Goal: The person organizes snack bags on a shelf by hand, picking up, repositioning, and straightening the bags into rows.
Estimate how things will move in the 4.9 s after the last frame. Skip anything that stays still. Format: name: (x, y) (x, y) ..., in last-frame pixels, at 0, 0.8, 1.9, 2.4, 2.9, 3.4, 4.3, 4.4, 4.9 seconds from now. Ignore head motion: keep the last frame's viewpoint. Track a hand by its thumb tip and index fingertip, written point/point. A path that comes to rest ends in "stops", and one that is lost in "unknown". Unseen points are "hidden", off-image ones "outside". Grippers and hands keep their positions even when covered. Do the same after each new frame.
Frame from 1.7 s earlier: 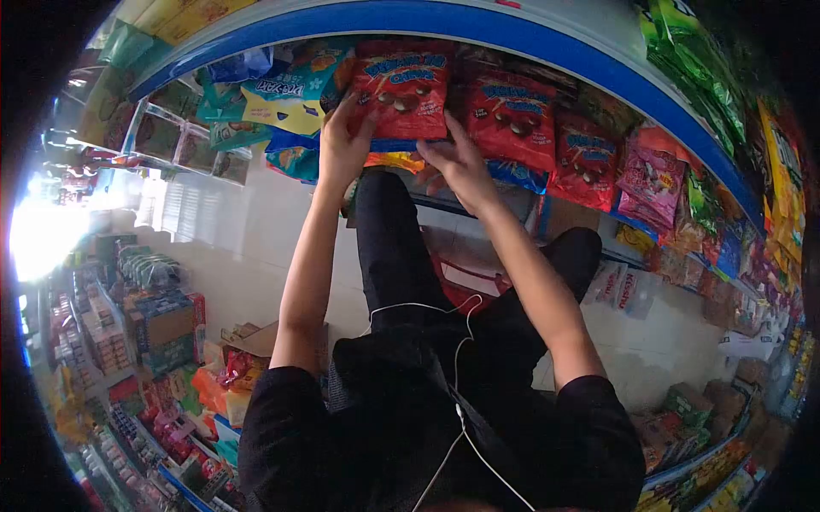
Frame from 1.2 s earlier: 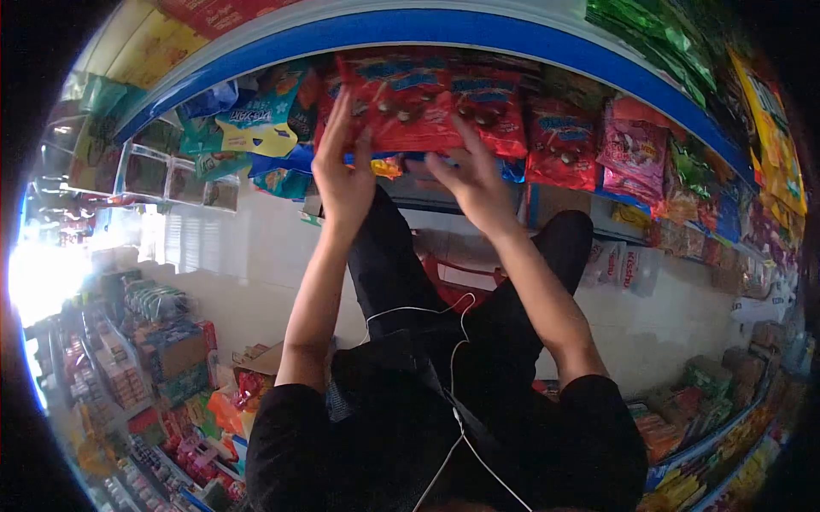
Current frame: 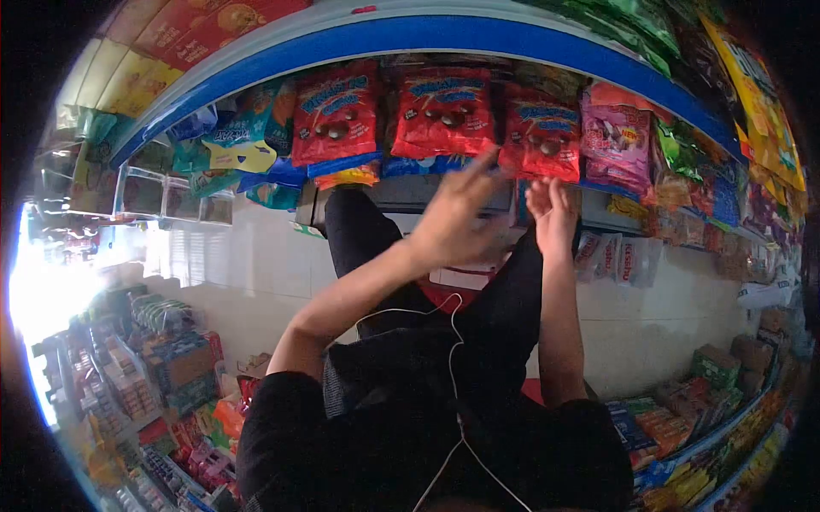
red Dynamite candy bag: (445, 111) (447, 112) (541, 125) (541, 125) (541, 125) hidden hidden hidden hidden
red Dynamite candy bag: hidden hidden (441, 114) (435, 118) (508, 117) (539, 118) (539, 118) (539, 118) hidden
red Dynamite candy bag: (336, 115) (336, 115) (336, 115) (336, 115) (336, 115) (336, 115) (333, 116) (338, 118) (529, 108)
left hand: (502, 214)/(508, 159) (435, 142)/(411, 94) (464, 151)/(450, 105) (439, 154)/(407, 97) (497, 153)/(483, 92) (500, 165)/(489, 109) (322, 146)/(300, 121) (324, 148)/(302, 122) (507, 131)/(486, 87)
right hand: (558, 180)/(546, 179) (462, 140)/(491, 109) (522, 167)/(533, 151) (466, 136)/(473, 123) (536, 140)/(552, 120) (575, 163)/(594, 146) (369, 135)/(374, 110) (376, 135)/(386, 109) (566, 135)/(579, 120)

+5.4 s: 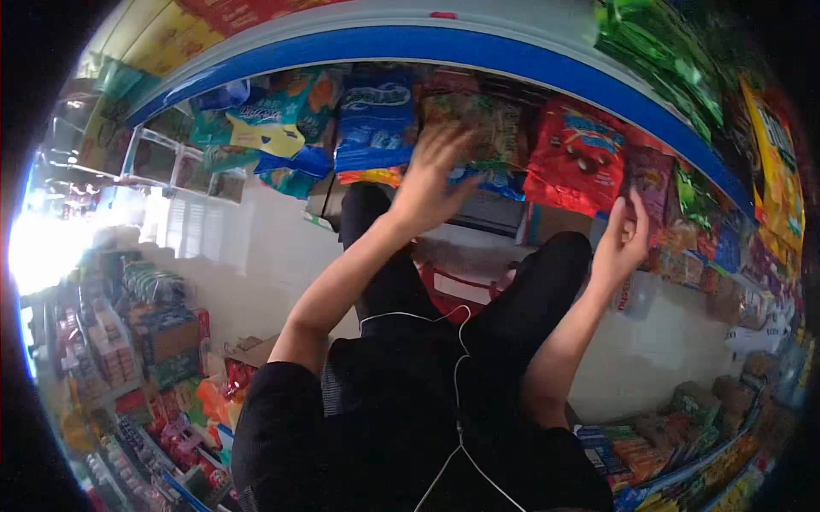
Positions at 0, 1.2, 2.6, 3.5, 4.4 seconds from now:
blue Cool Air candy bag: (377, 122) (413, 147) (602, 160) (589, 155) (596, 153)
left hand: (476, 178)/(471, 132) (394, 172)/(383, 138) (581, 173)/(563, 120) (581, 114)/(583, 122) (476, 214)/(478, 199)
right hand: (613, 199)/(624, 189) (437, 171)/(446, 158) (621, 193)/(641, 186) (600, 147)/(620, 129) (669, 346)/(662, 316)

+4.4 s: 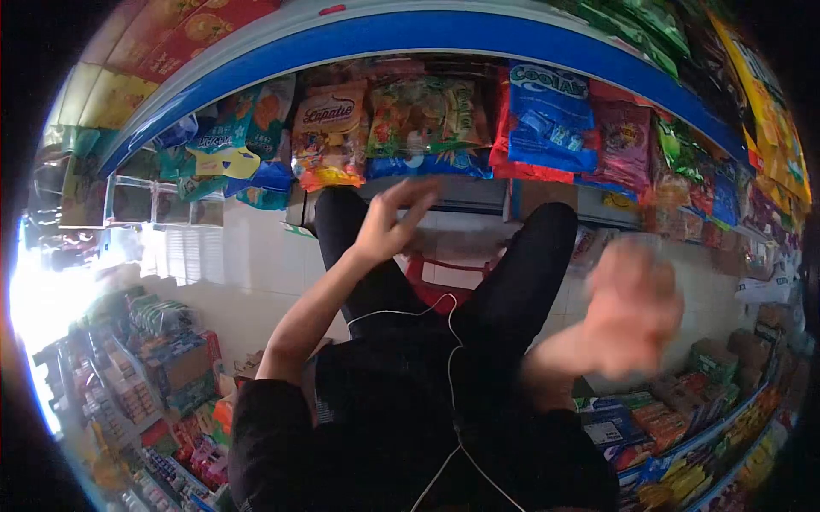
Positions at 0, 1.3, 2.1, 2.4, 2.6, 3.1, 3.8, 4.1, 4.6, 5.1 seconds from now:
red Dynamite candy bag: (501, 128) (501, 128) (501, 128) (501, 128) (501, 128) (501, 128) (501, 128) (501, 128) (542, 127) (543, 162)
blue Cool Air candy bag: (551, 116) (551, 116) (552, 117) (548, 113) (545, 115) (338, 121) (327, 129) (327, 121) (323, 129) (323, 129)
left hand: (433, 202)/(435, 186) (371, 242)/(370, 229) (536, 128)/(507, 81) (538, 128)/(508, 81) (534, 132)/(511, 81) (327, 136)/(309, 102) (298, 145)/(291, 121) (341, 131)/(321, 102) (477, 142)/(467, 123) (523, 174)/(509, 130)
right hand: (645, 342)/(636, 303) (530, 445)/(560, 403) (571, 143)/(592, 128) (579, 139)/(586, 123) (577, 143)/(583, 127) (363, 143)/(377, 112) (498, 164)/(504, 150) (575, 153)/(562, 155) (579, 159)/(574, 168) (597, 184)/(583, 173)

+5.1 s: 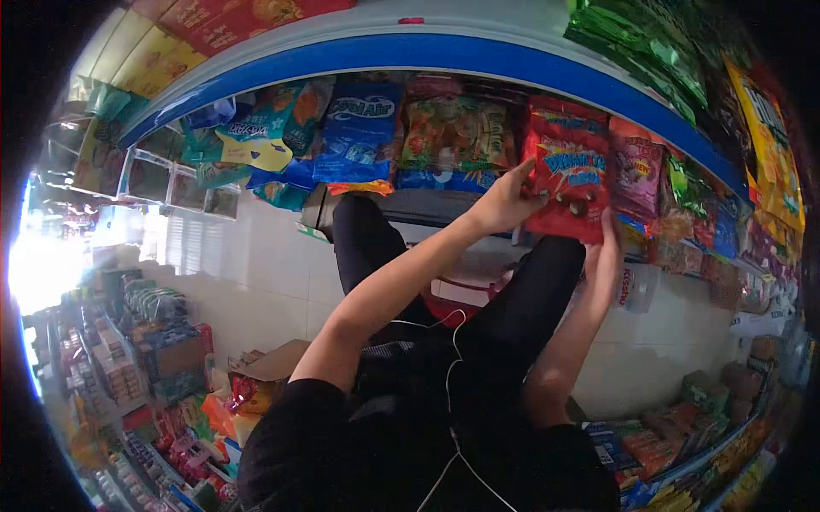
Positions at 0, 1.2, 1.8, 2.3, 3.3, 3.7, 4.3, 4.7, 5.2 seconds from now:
red Dynamite candy bag: hidden hidden hidden hidden (559, 159) (559, 159) (569, 159) (577, 163) (397, 122)
red Dynamite candy bag: (568, 128) (568, 128) (568, 128) (565, 157) (450, 131) stops
red Dynamite candy bag: (568, 189) (454, 139) (452, 136) (452, 136) hidden hidden hidden hidden hidden
left hand: (547, 198)/(536, 156) (446, 185)/(459, 153) (530, 191)/(524, 142) (558, 178)/(538, 120) (454, 155)/(435, 114) (535, 195)/(533, 155) (560, 175)/(543, 136) (570, 178)/(556, 132) (384, 143)/(353, 105)
right hand: (611, 213)/(599, 202) (583, 211)/(586, 200) (600, 180)/(607, 174) (591, 176)/(598, 172) (494, 167)/(510, 150) (593, 198)/(600, 195) (586, 183)/(592, 176) (594, 182)/(605, 173) (429, 145)/(441, 125)

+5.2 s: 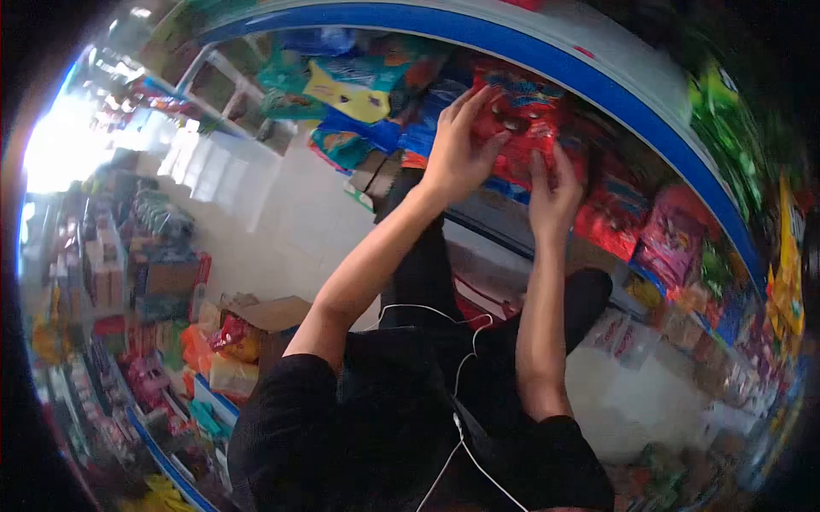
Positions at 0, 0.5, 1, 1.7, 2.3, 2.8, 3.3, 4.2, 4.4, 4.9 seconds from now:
red Dynamite candy bag: (611, 211) (611, 211) (611, 211) (614, 210) (598, 252) (596, 177) (551, 148) stops
red Dynamite candy bag: (516, 124) (461, 107) stops
red Dynamite candy bag: hidden hidden hidden hidden (658, 222) (658, 222) (658, 222) (621, 218) (612, 244) (598, 253)
left hand: (501, 138)/(488, 92) (436, 132)/(434, 103) (452, 139)/(441, 102) (474, 144)/(464, 108) (590, 245)/(592, 240) (576, 184)/(581, 156) (539, 141)/(538, 112) (584, 223)/(584, 232) (589, 222)/(592, 230) (575, 266)/(587, 248)
right hand: (538, 156)/(549, 142) (485, 173)/(503, 141) (643, 284)/(648, 278) (626, 237)/(624, 235) (617, 280)/(622, 268) (606, 229)/(620, 207) (623, 243)/(622, 237) (619, 257)/(616, 260) (611, 281)/(606, 287) (590, 291)/(606, 278)

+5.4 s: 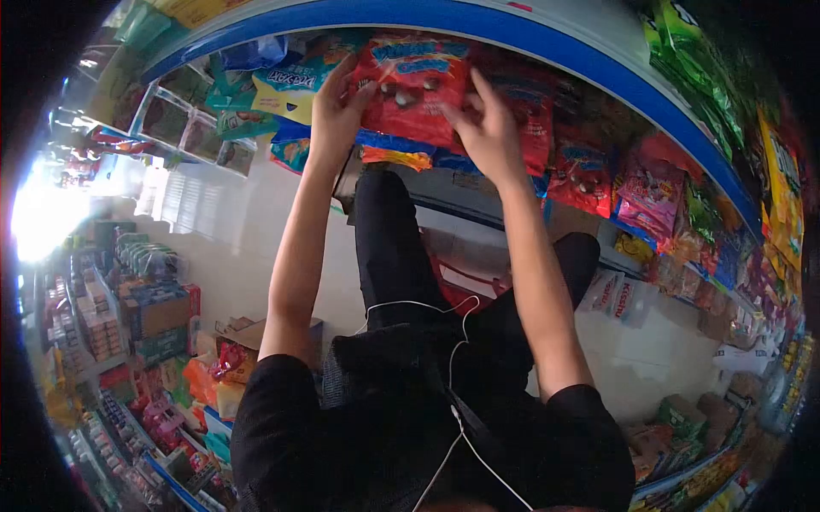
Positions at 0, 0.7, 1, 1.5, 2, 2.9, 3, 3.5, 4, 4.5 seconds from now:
red Dynamite candy bag: (582, 173) (582, 173) (598, 178) (590, 216) (595, 192) (516, 106) stops
left hand: (373, 84)/(357, 58) (481, 185)/(493, 163) (542, 235)/(548, 221) (561, 211)/(565, 202) (554, 222)/(556, 210) (471, 147)/(473, 107) (444, 203)/(450, 183) (413, 228)/(413, 212) stops
right hand: (443, 107)/(470, 72) (580, 215)/(578, 217) (585, 200)/(576, 201) (582, 249)/(573, 244) (578, 240)/(591, 212) (582, 164)/(582, 150) (590, 195)/(590, 184) (559, 249)/(566, 244) stops

